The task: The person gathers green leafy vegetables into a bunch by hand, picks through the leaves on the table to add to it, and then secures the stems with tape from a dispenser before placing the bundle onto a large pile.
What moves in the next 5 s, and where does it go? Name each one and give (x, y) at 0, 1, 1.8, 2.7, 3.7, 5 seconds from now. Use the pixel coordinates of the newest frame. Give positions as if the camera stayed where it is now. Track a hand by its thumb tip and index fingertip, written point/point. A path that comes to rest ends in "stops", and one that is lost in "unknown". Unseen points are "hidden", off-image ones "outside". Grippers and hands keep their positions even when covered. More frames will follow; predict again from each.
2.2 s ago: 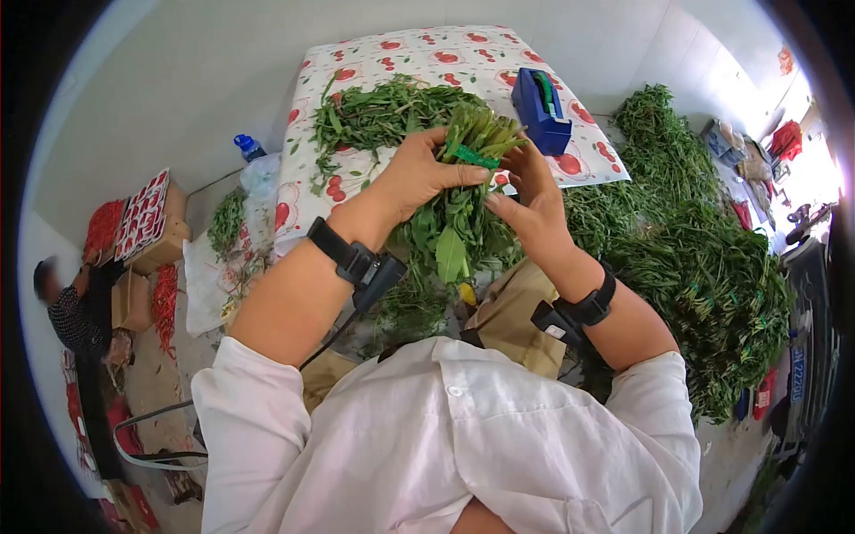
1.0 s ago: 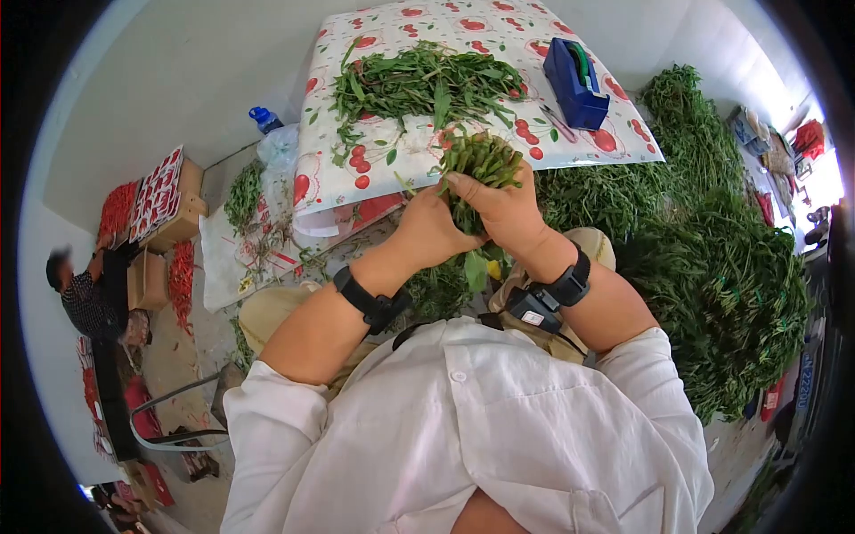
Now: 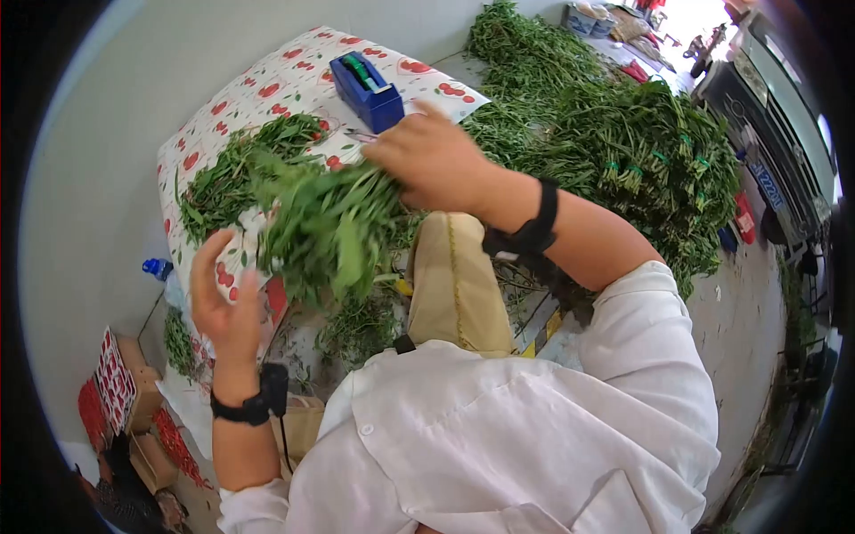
taped bundle of leafy greens: (334, 220) (692, 138) hidden hidden hidden hidden
small bunch of leafy green stems: hidden hidden hidden (215, 160) (185, 267) (201, 322)
left hand: (250, 267)/(224, 236) (331, 340)/(328, 319) (183, 297)/(184, 287) (215, 295)/(218, 287) (196, 300)/(189, 283) (205, 327)/(201, 300)
right hand: (406, 184)/(378, 157) (696, 141)/(714, 135) (254, 204)/(233, 195) (228, 142)/(226, 138) (203, 249)/(194, 250) (184, 294)/(185, 291)

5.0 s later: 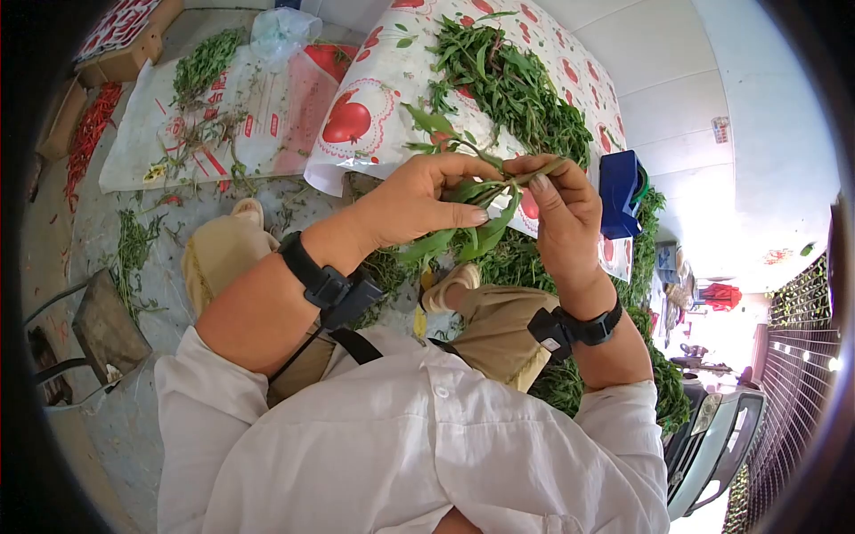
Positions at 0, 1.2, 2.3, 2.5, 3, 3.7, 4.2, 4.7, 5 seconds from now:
small bunch of leafy green stems: (474, 200) (502, 228) (445, 223) (443, 226) (448, 221) (449, 234) (433, 231) (440, 242) (428, 253)
leafy green stem: hidden hidden hidden hidden (569, 135) (504, 223) (499, 179) (494, 213) (476, 237)
left hand: (483, 219)/(498, 183) (448, 170)/(457, 129) (483, 182)/(482, 202) (481, 172)/(481, 194) (473, 169)/(482, 181) (500, 204)/(502, 184) (473, 171)/(479, 184) (490, 209)/(490, 209) (487, 205)/(486, 223)
right hand: (534, 178)/(524, 166) (552, 210)/(549, 204) (539, 137)/(545, 129) (533, 140)/(536, 132) (578, 141)/(584, 128) (507, 216)/(505, 201) (560, 189)/(552, 165) (522, 206)/(524, 200) (529, 199)/(531, 189)

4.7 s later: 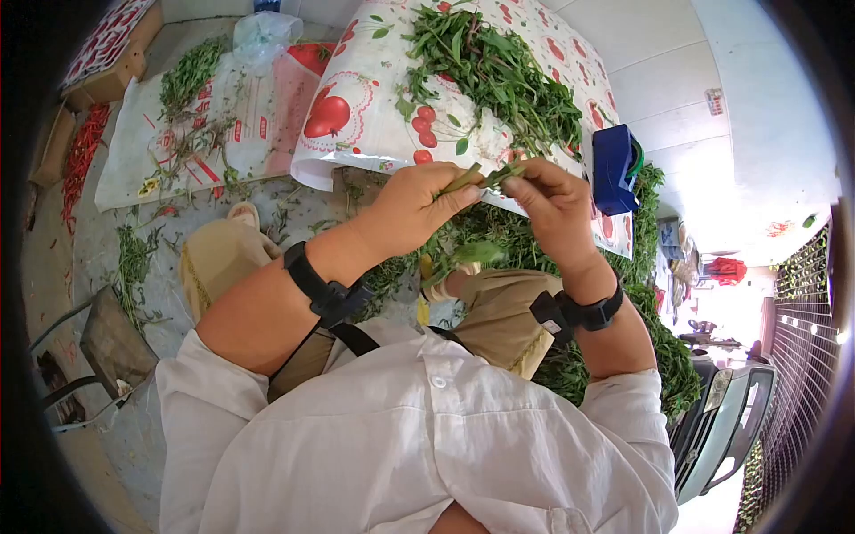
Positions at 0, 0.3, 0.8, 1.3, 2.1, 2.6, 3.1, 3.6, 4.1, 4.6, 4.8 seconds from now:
small bunch of leafy green stems: (425, 227) (413, 239) (413, 242) (408, 248) (426, 241) (427, 242) (430, 248) (423, 239) stops
leafy green stem: (478, 194) (461, 219) (456, 226) (446, 225) (455, 215) hidden hidden hidden hidden hidden hidden
leafy green stem: hidden hidden hidden hidden hidden hidden hidden hidden (547, 116) (601, 97) (669, 65)
left hand: (473, 189)/(475, 190) (469, 185)/(472, 205) (475, 186)/(475, 213) (470, 191)/(469, 222) (477, 186)/(478, 205) (481, 200)/(479, 217) (479, 215)/(476, 232) (474, 178)/(463, 213) (476, 177)/(465, 213) (470, 179)/(464, 213) (458, 166)/(461, 198)
right hand: (507, 184)/(509, 178) (514, 177)/(516, 166) (510, 202)/(497, 164) (502, 203)/(491, 188) (504, 179)/(490, 163) (482, 181)/(470, 180) (475, 193)/(470, 197) (530, 129)/(528, 123) (558, 119)/(559, 119) (643, 124)/(634, 118) (703, 142)/(696, 125)

